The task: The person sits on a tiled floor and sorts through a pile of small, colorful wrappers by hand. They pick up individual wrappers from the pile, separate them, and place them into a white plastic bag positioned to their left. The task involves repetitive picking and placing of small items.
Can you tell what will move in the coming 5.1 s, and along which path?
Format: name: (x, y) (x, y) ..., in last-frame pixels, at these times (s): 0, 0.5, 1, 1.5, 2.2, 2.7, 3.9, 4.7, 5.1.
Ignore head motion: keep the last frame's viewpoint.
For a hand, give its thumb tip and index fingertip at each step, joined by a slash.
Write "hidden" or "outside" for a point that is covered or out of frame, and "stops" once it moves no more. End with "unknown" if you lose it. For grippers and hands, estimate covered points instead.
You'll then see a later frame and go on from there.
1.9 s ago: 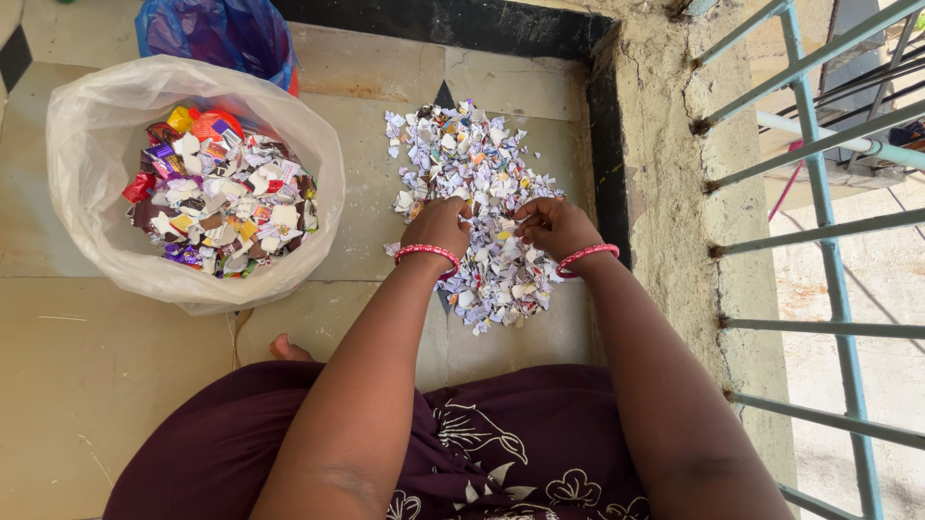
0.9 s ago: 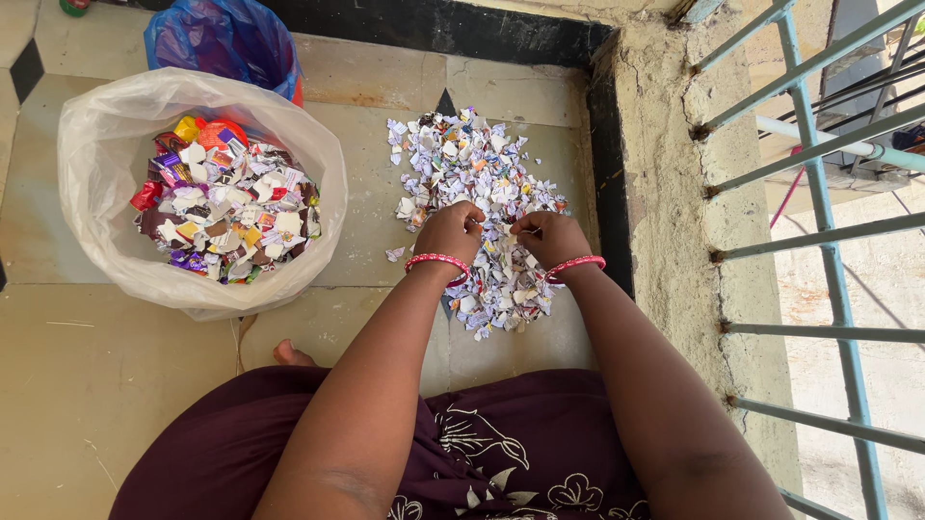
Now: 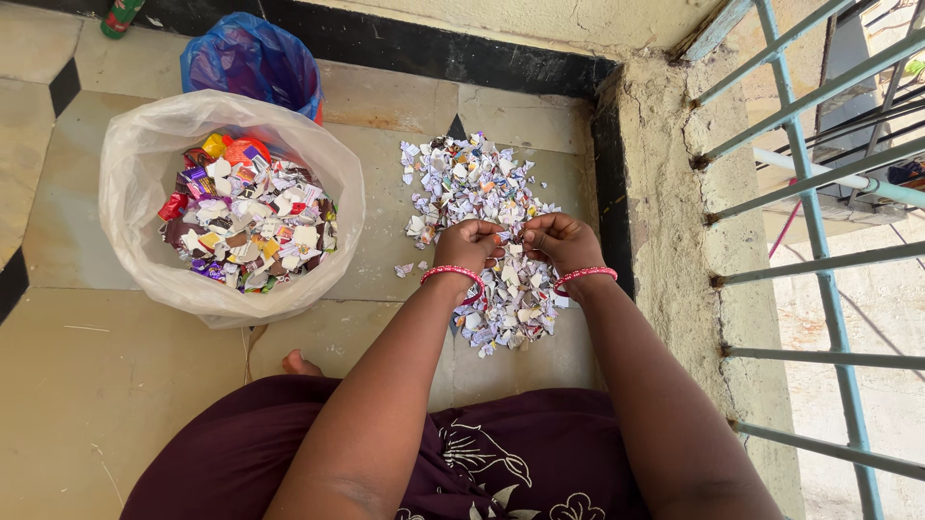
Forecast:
small whitish wrapper scrap: (513, 238) (490, 226) (412, 197) hidden hidden hidden hidden hidden hidden
left hand: (497, 239)/(503, 232) (491, 232)/(483, 223) (448, 223)/(442, 213) (427, 248)/(419, 219) (486, 240)/(481, 232) (492, 260)/(498, 245) (511, 238)/(512, 230) (507, 229)/(515, 229) (498, 232)/(501, 217)
right hand: (529, 235)/(528, 227) (499, 232)/(496, 215) (429, 205)/(419, 183) (545, 259)/(542, 243) (528, 246)/(524, 233) (535, 244)/(533, 233) (531, 240)/(530, 231) (534, 236)/(535, 218) (530, 242)/(533, 226)

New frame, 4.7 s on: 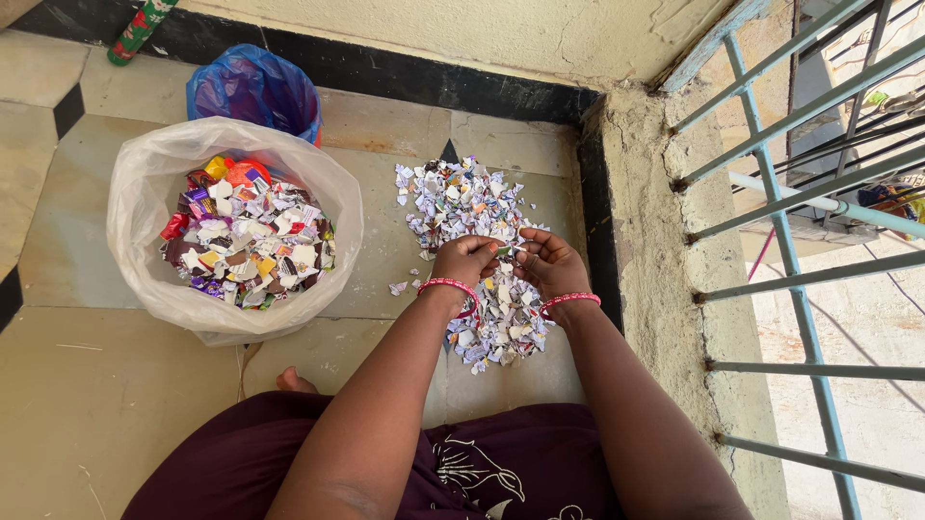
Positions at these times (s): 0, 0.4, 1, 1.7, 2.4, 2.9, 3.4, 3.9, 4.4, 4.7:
small orange and white wrapper scrap: hidden hidden hidden hidden hidden hidden hidden (511, 253) (522, 251) (491, 263)
left hand: (495, 247)/(503, 247) (487, 250)/(489, 235) (492, 230)/(492, 216) (474, 253)/(476, 248) (485, 276)/(481, 269) (489, 275)/(495, 264) (492, 291)/(502, 290) (504, 255)/(502, 247) (479, 258)/(474, 253) (435, 269)/(409, 249)
right hand: (522, 254)/(523, 236) (517, 260)/(520, 244) (324, 226)/(311, 180) (544, 274)/(540, 259) (537, 257)/(528, 247) (541, 252)/(542, 254) (542, 252)/(546, 240) (529, 253)/(526, 250) (524, 258)/(527, 247) (491, 267)/(489, 258)

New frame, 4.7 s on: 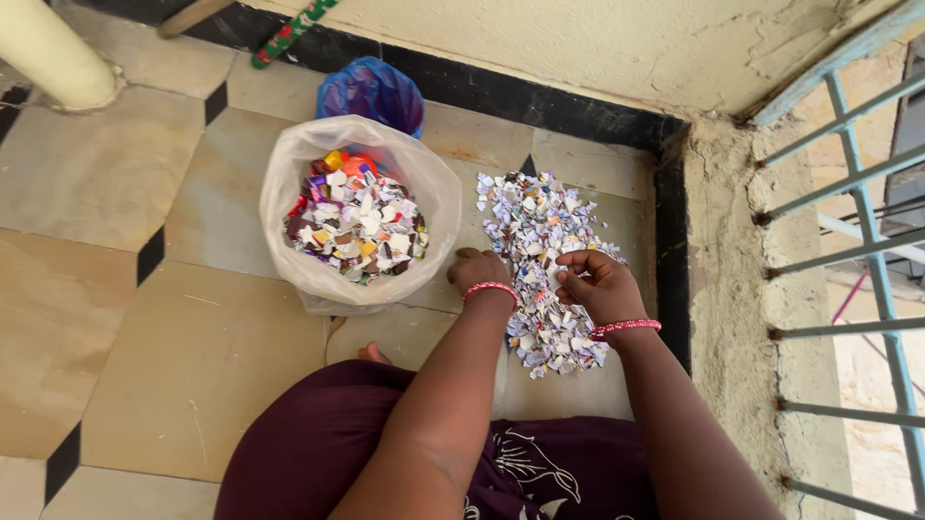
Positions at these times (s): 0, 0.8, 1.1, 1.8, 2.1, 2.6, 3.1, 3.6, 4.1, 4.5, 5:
pile of torn paper and wrapper scraps: (546, 260) (546, 270) (555, 271) (551, 261) (547, 251) (552, 252) (555, 250) (555, 240) (556, 252) stops
left hand: (500, 273)/(477, 252) (486, 273)/(474, 256) (495, 274)/(481, 253) (502, 312)/(483, 262) (504, 294)/(492, 242) (522, 358)/(519, 356) (542, 263)/(537, 263) (535, 270)/(526, 266) stops
right hand: (560, 274)/(558, 266) (604, 346)/(593, 330) (590, 389)/(577, 393) (563, 376)/(535, 380) (578, 315)/(551, 290) (588, 347)/(570, 347) (592, 334)/(632, 278) (555, 319)/(548, 282) (596, 290)/(577, 277) (547, 396)/(523, 399) (566, 349)/(568, 337)

